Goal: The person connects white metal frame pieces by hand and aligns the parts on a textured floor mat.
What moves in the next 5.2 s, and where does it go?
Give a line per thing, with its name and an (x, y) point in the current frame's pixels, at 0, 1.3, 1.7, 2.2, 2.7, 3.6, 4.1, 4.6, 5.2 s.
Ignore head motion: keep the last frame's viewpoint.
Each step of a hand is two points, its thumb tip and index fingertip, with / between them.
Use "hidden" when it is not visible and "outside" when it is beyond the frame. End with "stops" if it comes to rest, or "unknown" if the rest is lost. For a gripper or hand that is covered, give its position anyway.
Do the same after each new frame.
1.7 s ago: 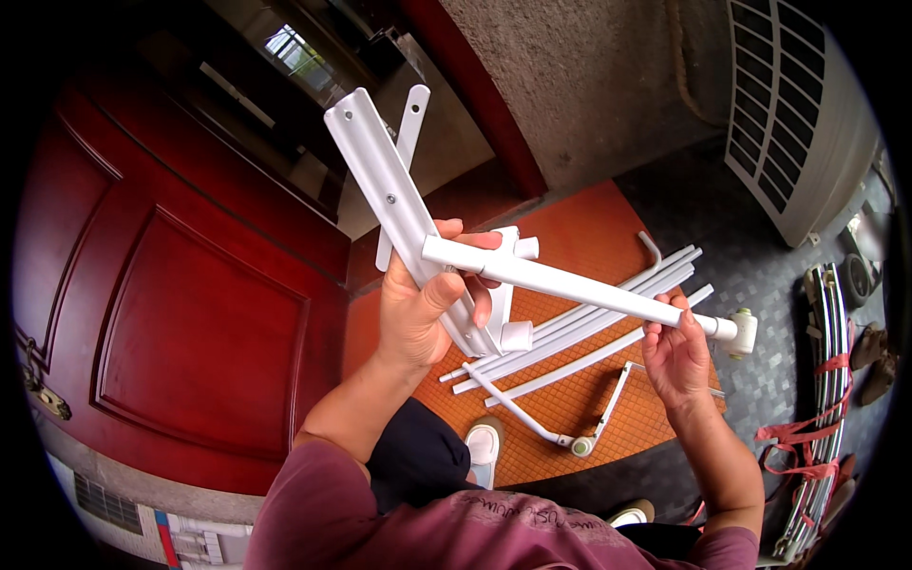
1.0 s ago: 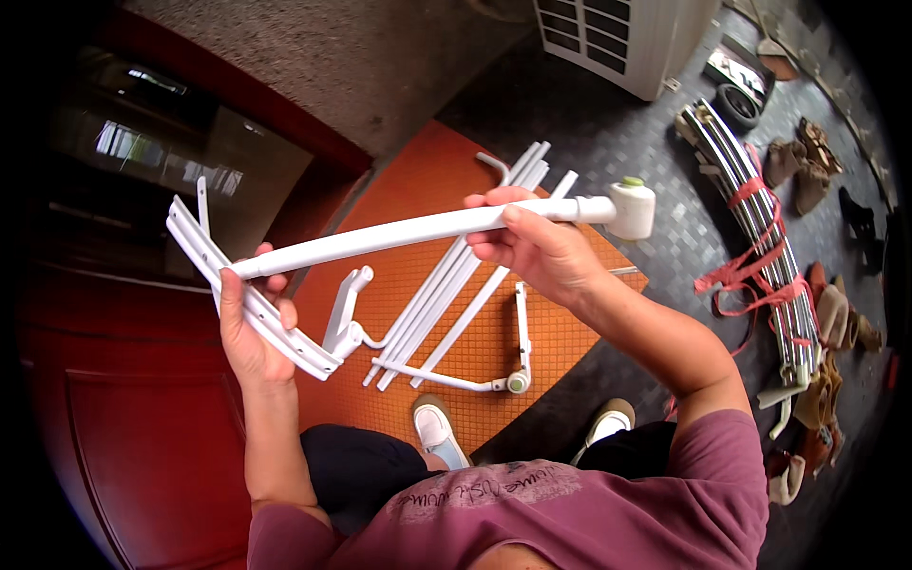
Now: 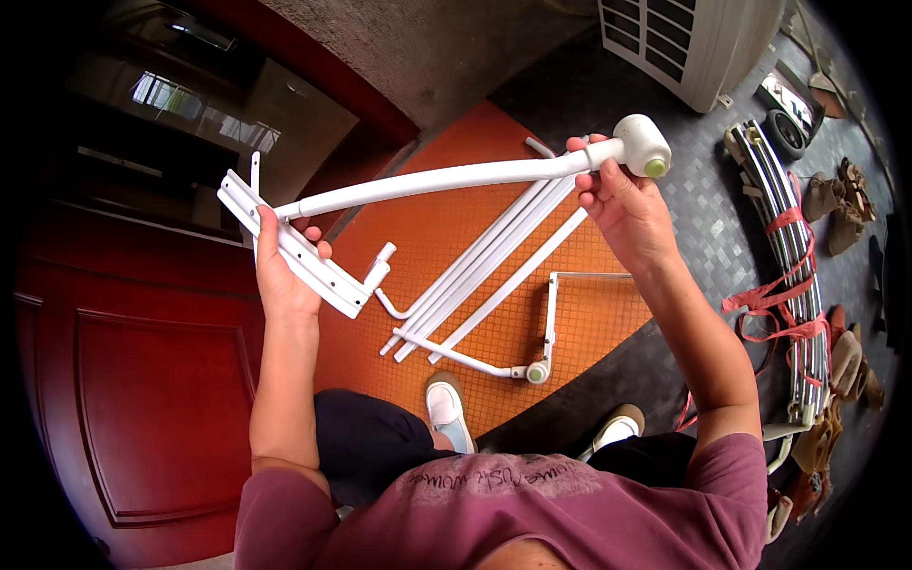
white L-shaped bracket with cross strip: (302, 259) (330, 259) (346, 258) (337, 258) (353, 246) (399, 235) (434, 239) (440, 237) (430, 236)
white tube with green-button hinge: (463, 175) (499, 167) (550, 171) (633, 283) (630, 280) (663, 379) (603, 466) (590, 458) (584, 463)
left hand: (261, 204)/(281, 210) (316, 213)/(337, 208) (322, 204)/(351, 197) (320, 206)/(347, 203) (361, 214)/(369, 200) (423, 207)/(434, 201) (445, 213)/(450, 206) (452, 216)/(452, 214) (421, 227)/(413, 225)
right hand: (609, 156)/(593, 139) (635, 141)/(619, 142) (649, 161)/(634, 166) (673, 160)/(653, 166) (669, 158)/(648, 166) (704, 233)/(690, 235) (687, 391)/(680, 381) (652, 395)/(659, 398) (643, 406)/(653, 408)

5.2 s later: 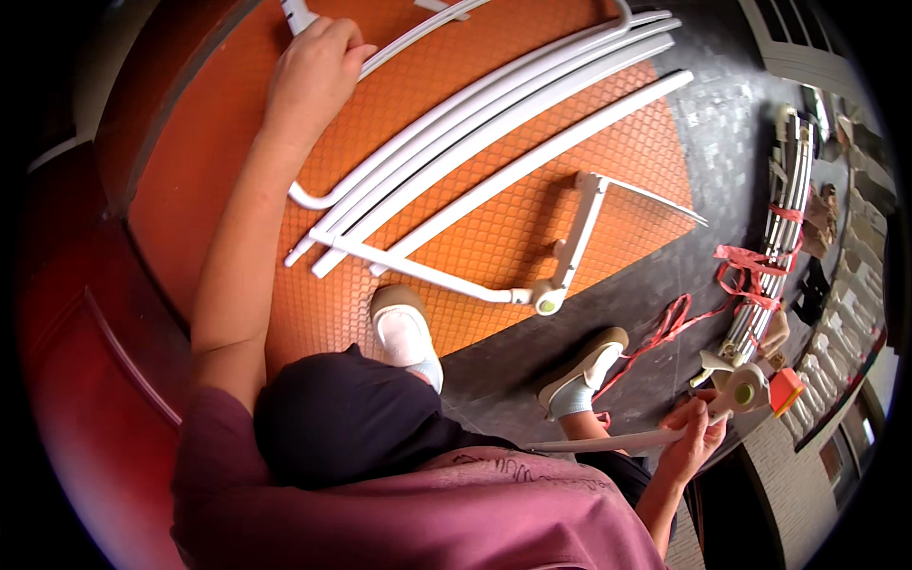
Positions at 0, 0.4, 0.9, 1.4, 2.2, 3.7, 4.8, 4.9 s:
long white tube with bent end: (449, 110) (449, 110) (439, 118) (459, 102) (439, 55) (437, 50) stops
long white tube with bent end: (435, 110) (435, 110) (435, 110) (435, 110) (435, 110) (435, 110) (439, 93) (442, 91)
left hand: (366, 51)/(348, 45) (355, 165)/(341, 168) (379, 199)/(361, 197) (359, 188)/(343, 178) (354, 116)/(337, 110) (350, 104)/(329, 99) (377, 150)/(364, 140) (376, 148)/(363, 138)
right hand: (701, 403)/(698, 395) (694, 402)/(692, 394) (688, 405)/(690, 395) (682, 411)/(684, 400) (681, 398)/(681, 392) stops

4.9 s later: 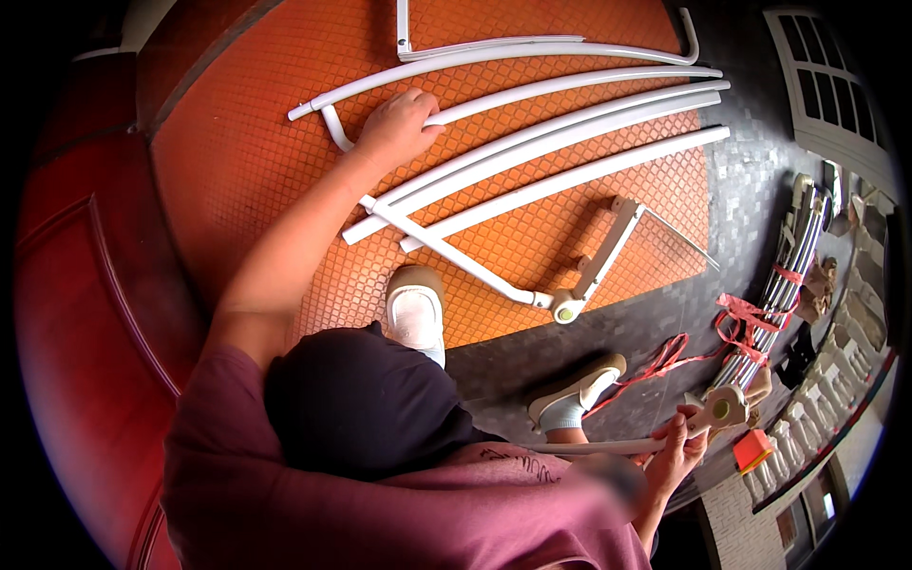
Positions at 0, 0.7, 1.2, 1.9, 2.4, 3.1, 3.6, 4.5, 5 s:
white tube with green-button hinge: (627, 447) (624, 443) (626, 446) (622, 446) (632, 442) (673, 423) (682, 400) (665, 421) (672, 398)
long straight white tube: (527, 134) (554, 127) (536, 119) (597, 173) (590, 194) (642, 215) (605, 240) (599, 315) (609, 299)
left hand: (439, 129)/(430, 116) (483, 187)/(465, 160) (478, 158)/(457, 150) (535, 187)/(505, 175) (529, 198)/(515, 182) (485, 155)/(485, 152) (567, 185)/(544, 178) (566, 361)/(556, 320) (598, 357)/(579, 338)
right hand: (678, 415)/(676, 411) (671, 411)/(670, 407) (668, 417)/(670, 412) (684, 416)/(681, 412) (691, 411)/(689, 404) (748, 414)/(739, 413) (777, 424)/(775, 403) (782, 408)/(779, 385) (812, 388)/(808, 372)

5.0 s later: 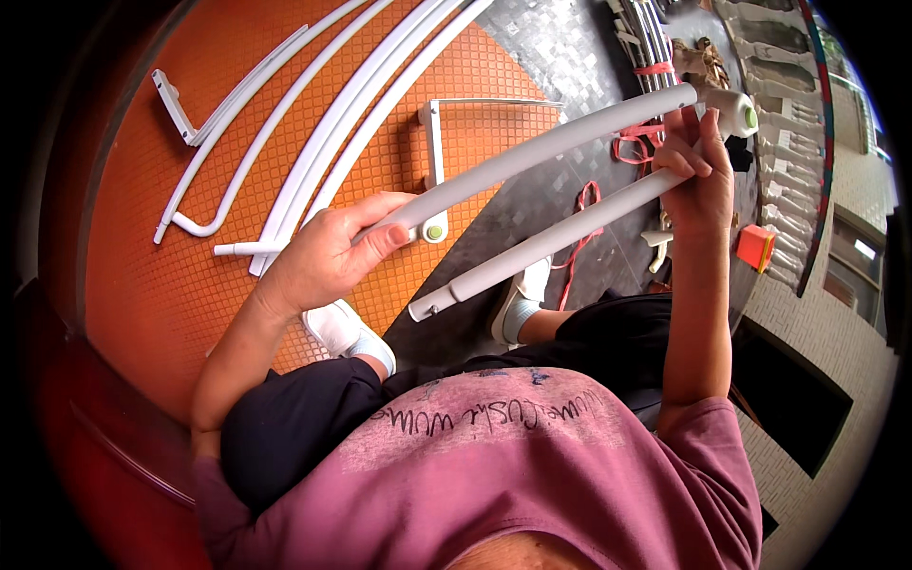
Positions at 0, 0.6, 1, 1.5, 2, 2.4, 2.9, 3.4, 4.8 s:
white tube with green-button hinge: (570, 231) (671, 160) (703, 158) (675, 158) (663, 171) (665, 177) (653, 150) (630, 121) (621, 114)
long straight white tube: (449, 192) (415, 193) (367, 190) (366, 215) (361, 239) (360, 253) (349, 223) (293, 208) (233, 219)
left hand: (411, 237)/(405, 237) (352, 240)/(342, 242) (312, 235)/(291, 250) (317, 254)/(291, 262) (314, 262)/(287, 276) (302, 273)/(289, 288) (308, 267)/(274, 264) (272, 233)/(221, 239) (210, 210)/(195, 234)
right hand: (719, 118)/(694, 105) (801, 147)/(785, 130) (824, 182)/(813, 165) (815, 160)/(800, 140) (805, 141)/(790, 125) (790, 124)/(776, 107) (774, 122)/(763, 114) (746, 110)/(732, 81) (720, 144)/(747, 117)

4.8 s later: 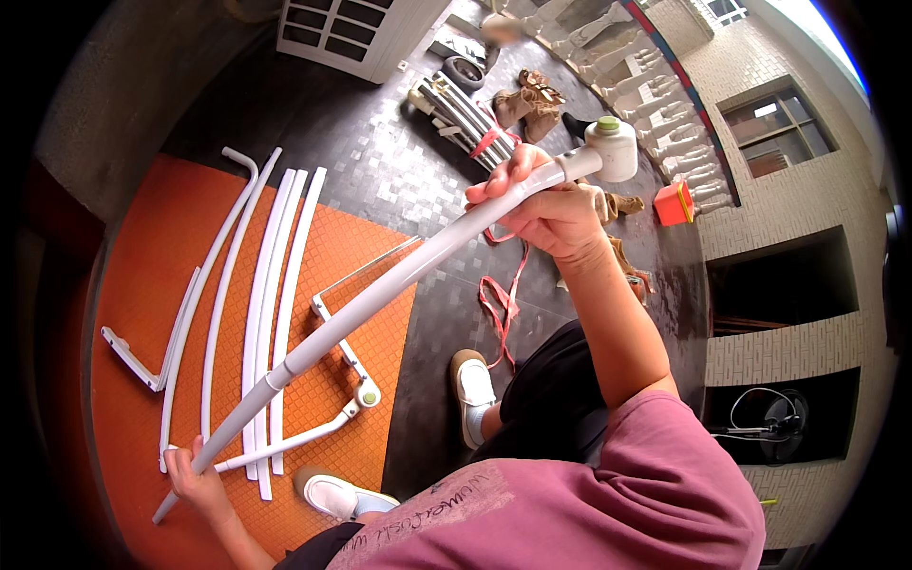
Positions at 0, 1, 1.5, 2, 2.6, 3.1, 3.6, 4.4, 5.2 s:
white tube with green-button hinge: (420, 262) (413, 267) (418, 261) (484, 199) (464, 221) (462, 224) (467, 224) (525, 145) (344, 394)
long straight white tube: (217, 442) (215, 443) (218, 442) (215, 452) (228, 433) (239, 431) (243, 425) (222, 435) (262, 413)
left hand: (197, 439)/(194, 460) (196, 439)/(193, 461) (200, 435)/(197, 458) (221, 426)/(210, 456) (217, 419)/(208, 451) (219, 424)/(211, 454) (229, 421)/(214, 450) (230, 412)/(221, 437) (289, 400)/(259, 358)
right hand: (520, 216)/(524, 178) (514, 203)/(512, 181) (526, 211)/(504, 164) (568, 154)/(531, 131) (540, 152)/(514, 144) (529, 151)/(511, 151) (535, 136)/(523, 151) (578, 115)/(573, 127) (371, 371)/(348, 360)

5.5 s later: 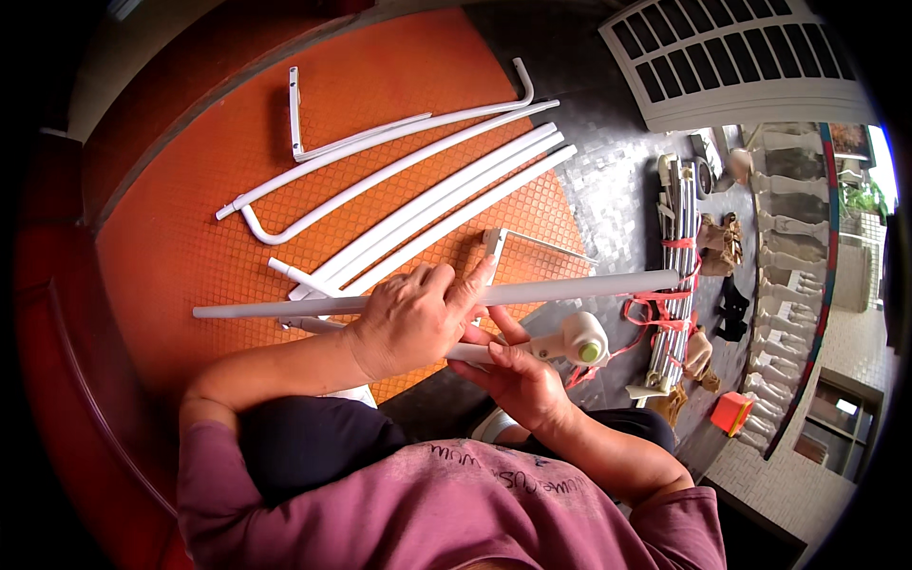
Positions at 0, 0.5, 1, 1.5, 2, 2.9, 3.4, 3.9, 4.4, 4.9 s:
white tube with green-button hinge: (463, 352) (450, 354) (456, 333) (462, 317) (468, 329) (385, 168) (376, 147) (393, 146) (397, 142) (392, 150)
long straight white tube: (435, 298) (402, 317) (391, 326) (357, 321) (397, 324) (352, 182) (364, 161) (372, 164) (373, 172) (373, 172)
white hinged tube and bracket assembly: (493, 249) (493, 249) (493, 249) (493, 249) (493, 249) (493, 249) (493, 249) (493, 249) (493, 249) (462, 323)
left hand: (470, 315)/(488, 259) (476, 331)/(486, 277) (478, 371)/(510, 306) (438, 338)/(431, 318) (429, 352)/(427, 323) (347, 189)/(350, 181) (347, 172)/(360, 146) (365, 169)/(382, 141) (404, 166)/(410, 135) (411, 205)/(410, 176)
right hand: (497, 346)/(485, 303) (487, 350)/(487, 302) (527, 314)/(504, 308) (561, 311)/(543, 297) (569, 303)/(547, 279) (527, 328)/(514, 316) (535, 362)/(526, 350) (540, 378)/(531, 366) (528, 374)/(522, 366) (483, 283)/(492, 276)

